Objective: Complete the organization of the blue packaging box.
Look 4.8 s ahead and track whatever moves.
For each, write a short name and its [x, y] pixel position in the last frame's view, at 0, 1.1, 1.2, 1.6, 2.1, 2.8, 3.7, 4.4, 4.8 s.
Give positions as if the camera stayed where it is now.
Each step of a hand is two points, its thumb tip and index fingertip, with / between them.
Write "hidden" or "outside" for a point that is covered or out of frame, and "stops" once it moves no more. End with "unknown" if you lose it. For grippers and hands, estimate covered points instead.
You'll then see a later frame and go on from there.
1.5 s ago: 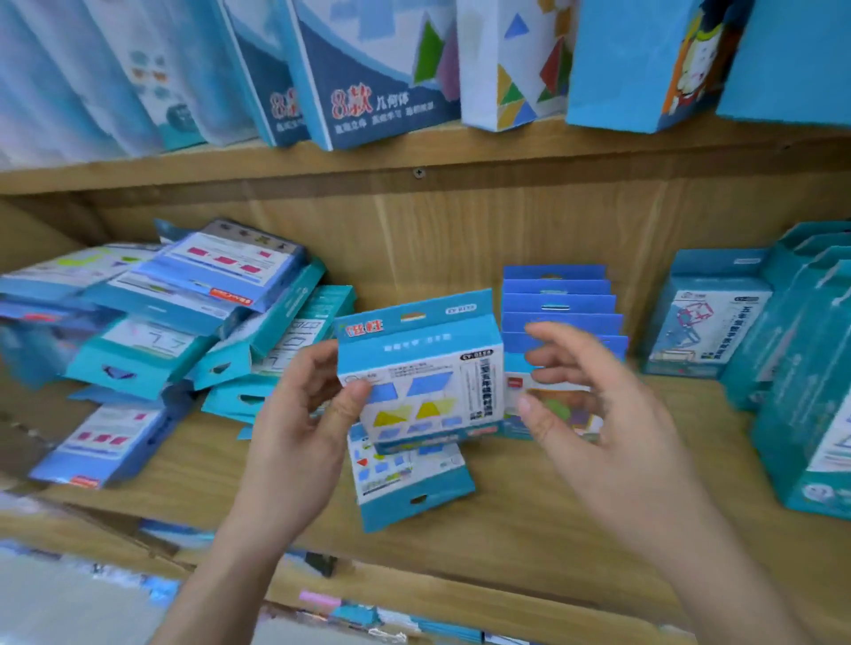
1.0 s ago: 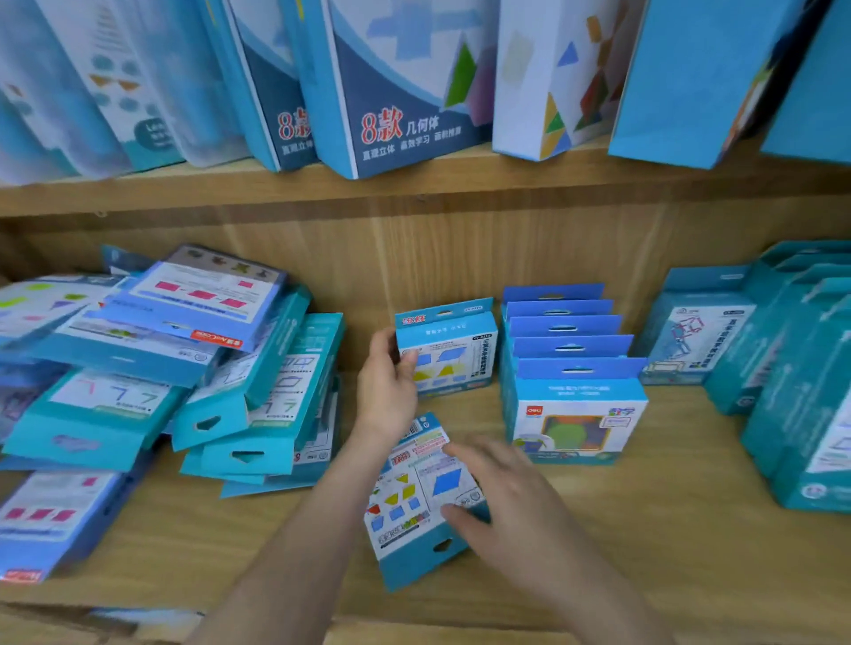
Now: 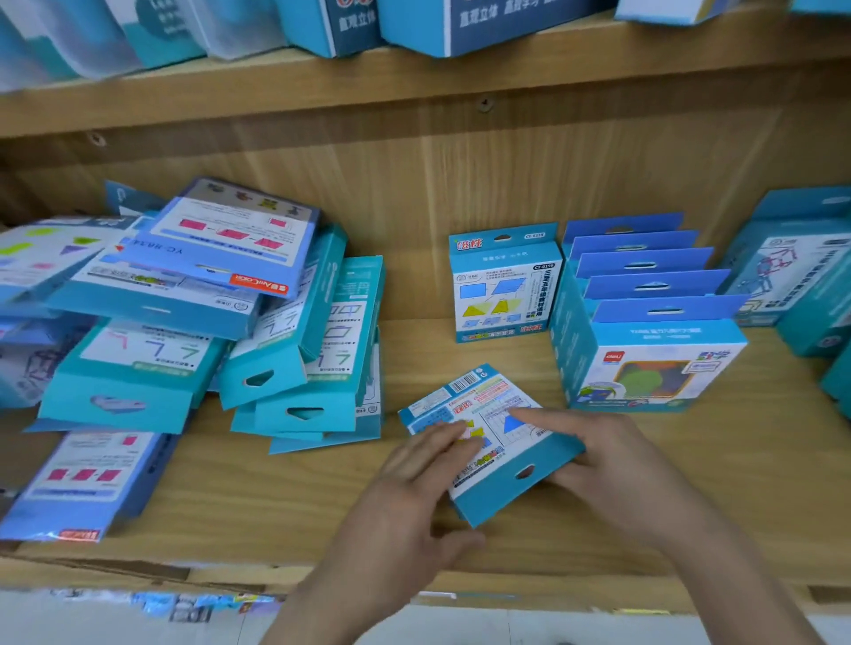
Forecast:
teal box with blue and yellow shapes: [489, 442] [484, 370] [490, 347] [500, 303] [510, 294] [506, 295] [465, 298] stops
tall teal and white window box: [285, 319] [285, 319] [285, 319] [285, 319] [285, 319] [285, 319] [285, 319] [300, 313] [149, 301]
left hand: [487, 541]/[488, 437] [463, 389]/[453, 358] [470, 366]/[460, 334] [472, 319]/[449, 278] [475, 302]/[461, 268] [474, 318]/[489, 249] [200, 328]/[177, 262] [267, 384]/[264, 340] outside
right hand: [528, 464]/[501, 408] [633, 371]/[613, 341] [649, 334]/[620, 304] [581, 241]/[556, 230] [568, 242]/[556, 238] [532, 275]/[527, 228] [242, 340]/[236, 239] [303, 401]/[324, 307] [285, 390]/[312, 289]

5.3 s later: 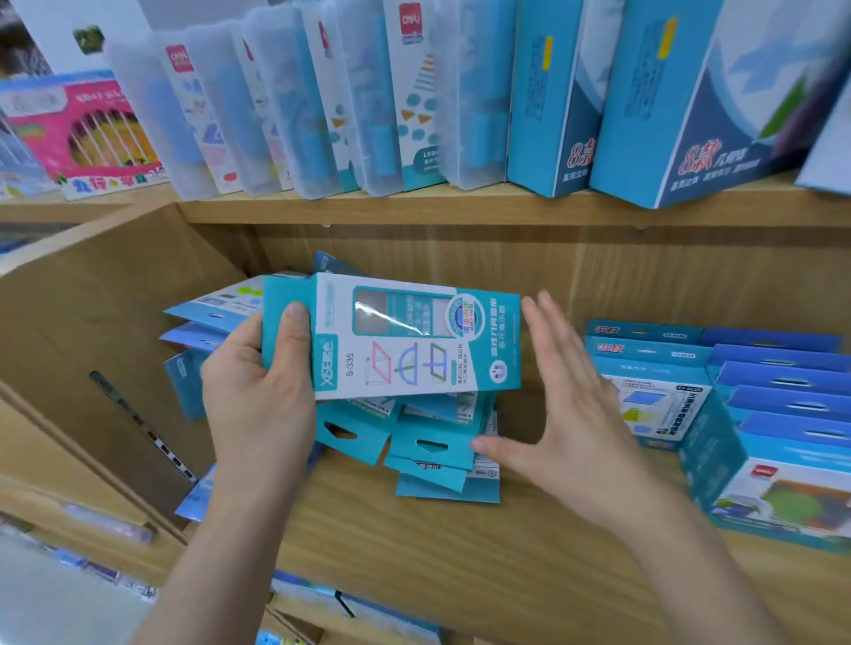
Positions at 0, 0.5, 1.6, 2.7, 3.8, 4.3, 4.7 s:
tall teal and white window box: [395, 338] [437, 368] [578, 518] [578, 511] [707, 509] [662, 502] [652, 504]
tall teal and white window box: [436, 428] [436, 428] [436, 428] [457, 377] [605, 479] [608, 406] [637, 385]
left hand: [294, 300]/[325, 329] [342, 306]/[378, 329] [534, 512]/[541, 434] [431, 325]/[432, 319] [539, 299]/[539, 297] [629, 269]/[600, 266] [544, 300]/[507, 266]
right hand: [468, 447]/[528, 293] [462, 470]/[497, 350] [563, 461]/[573, 390] [576, 467]/[608, 399] [737, 459]/[735, 395] [624, 466]/[656, 412] [628, 458]/[656, 414]

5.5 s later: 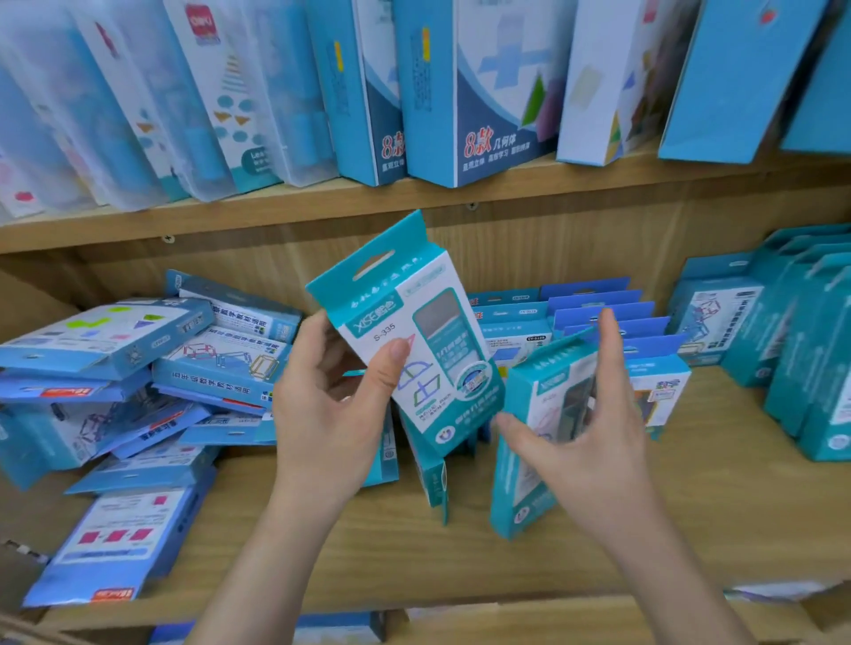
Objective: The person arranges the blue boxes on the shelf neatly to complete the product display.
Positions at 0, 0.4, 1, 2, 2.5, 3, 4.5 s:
tall teal and white window box: [545, 432] [789, 473] outside outside stops
tall teal and white window box: [415, 339] [662, 404] outside outside outside outside outside
left hand: [415, 339]/[382, 313] [623, 407]/[613, 348] outside outside outside outside/[827, 342] outside
right hand: [490, 422]/[609, 302] [709, 427]/[849, 297] outside outside outside outside outside

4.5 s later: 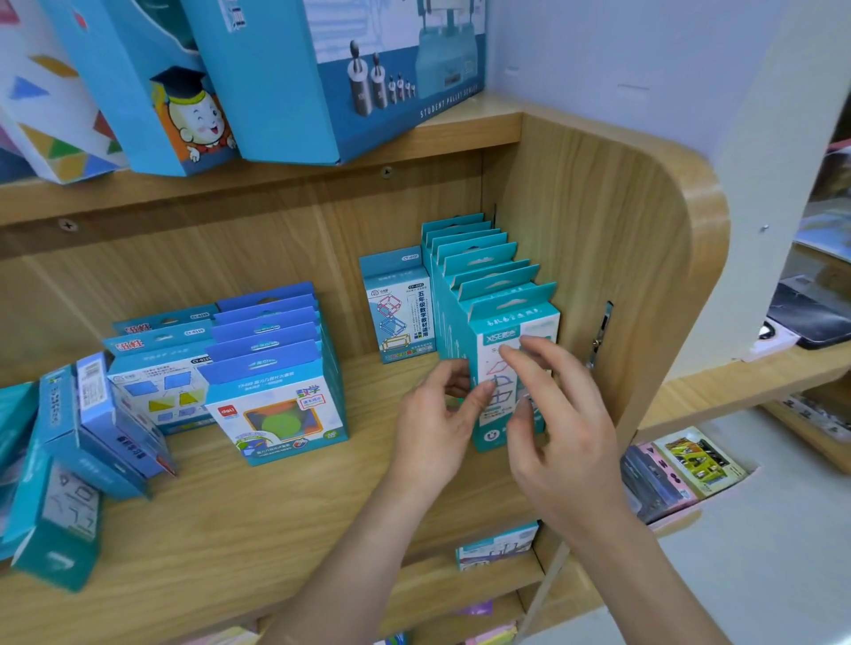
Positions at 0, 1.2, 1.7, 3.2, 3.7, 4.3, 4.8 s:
tall teal and white window box: [56, 516] [56, 516] [56, 516] [45, 547] [20, 548] [36, 566] outside
tall teal and white window box: [13, 432] [13, 432] [13, 432] outside outside outside [55, 539]
left hand: [493, 383]/[478, 371] [205, 491]/[226, 471] outside outside outside outside outside
right hand: [530, 393]/[511, 346] [323, 466]/[297, 417] outside/[31, 505] outside/[5, 404] outside outside outside

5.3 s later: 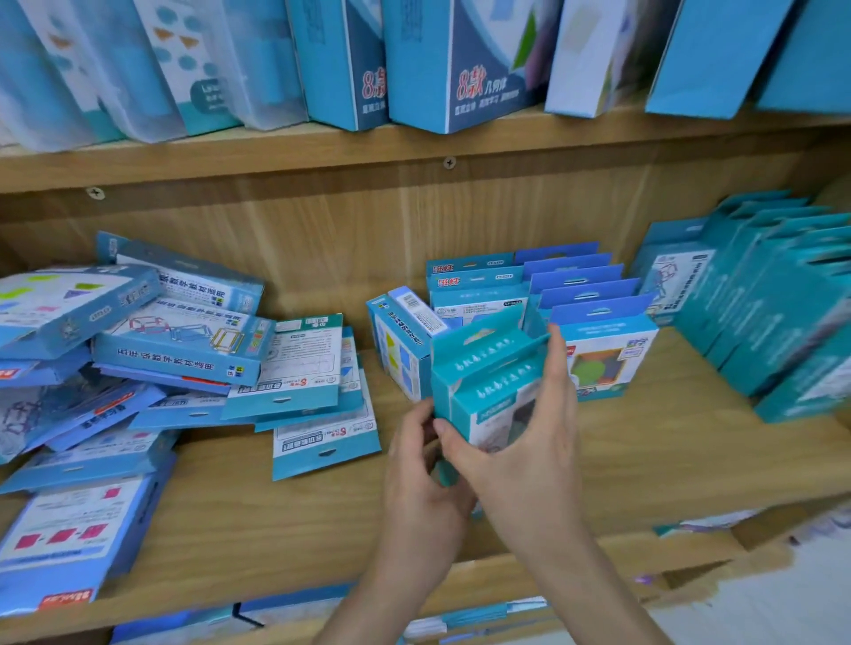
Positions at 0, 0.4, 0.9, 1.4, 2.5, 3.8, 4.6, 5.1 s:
tall teal and white window box: [479, 348] [505, 354] [528, 360] [628, 353] outside outside stops
tall teal and white window box: [503, 406] [517, 408] [541, 415] [607, 421] outside outside stops
left hand: [485, 471]/[461, 401] [491, 490]/[493, 423] [516, 481]/[505, 426] [594, 475]/[568, 413] [824, 421]/[795, 359] outside/[824, 344] [634, 411]/[664, 389] [465, 371]/[422, 329]
right hand: [432, 435]/[553, 324] [457, 437]/[576, 333] [491, 439]/[565, 311] [672, 434]/[725, 303] outside outside [763, 393]/[768, 385] [654, 420]/[653, 396]

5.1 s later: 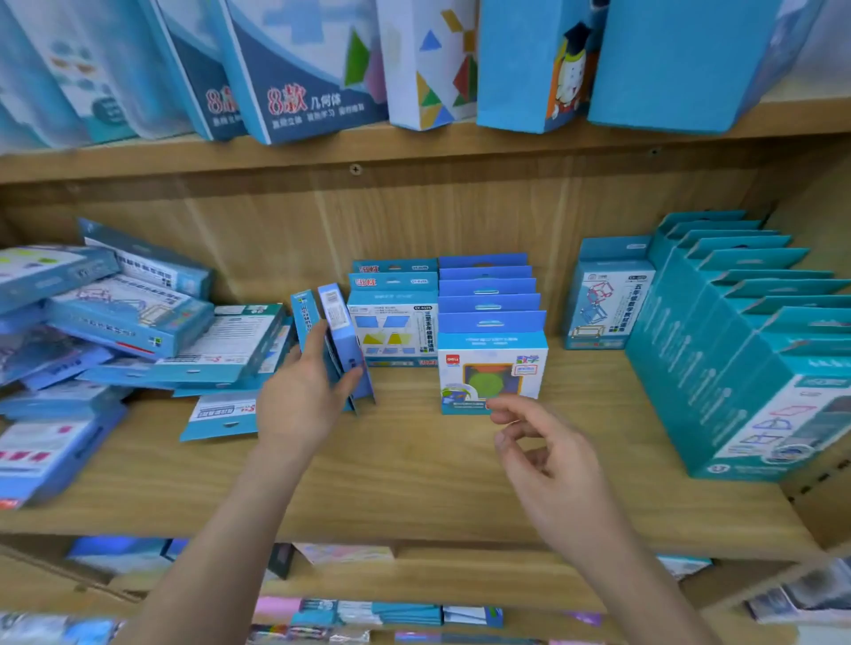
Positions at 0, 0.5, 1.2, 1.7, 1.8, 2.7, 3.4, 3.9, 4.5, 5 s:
teal box with blue and yellow shapes: [314, 339] [274, 412] [359, 435] [411, 420] [412, 420] [402, 415] [392, 339] [375, 338] [371, 339] [385, 334]
periwinkle box with red squares: [346, 342] [346, 342] [346, 342] [346, 342] [346, 342] [253, 351] [273, 432] [279, 428] [295, 279] [315, 284]
left hand: [356, 367]/[322, 322] [211, 404]/[217, 376] [301, 410]/[308, 405] [290, 392]/[335, 320] [294, 368]/[346, 302] [197, 341]/[195, 325] [226, 430]/[224, 396] [232, 435]/[218, 395] [254, 286]/[235, 247] [279, 286]/[263, 262]
right hand: [496, 437]/[480, 410] [339, 498]/[321, 385] [364, 433]/[375, 392] [426, 429]/[415, 359] [430, 428]/[421, 357] [412, 421]/[411, 349] [429, 350]/[429, 297] [391, 340]/[332, 285] [392, 329]/[327, 273] [466, 273]/[512, 236]

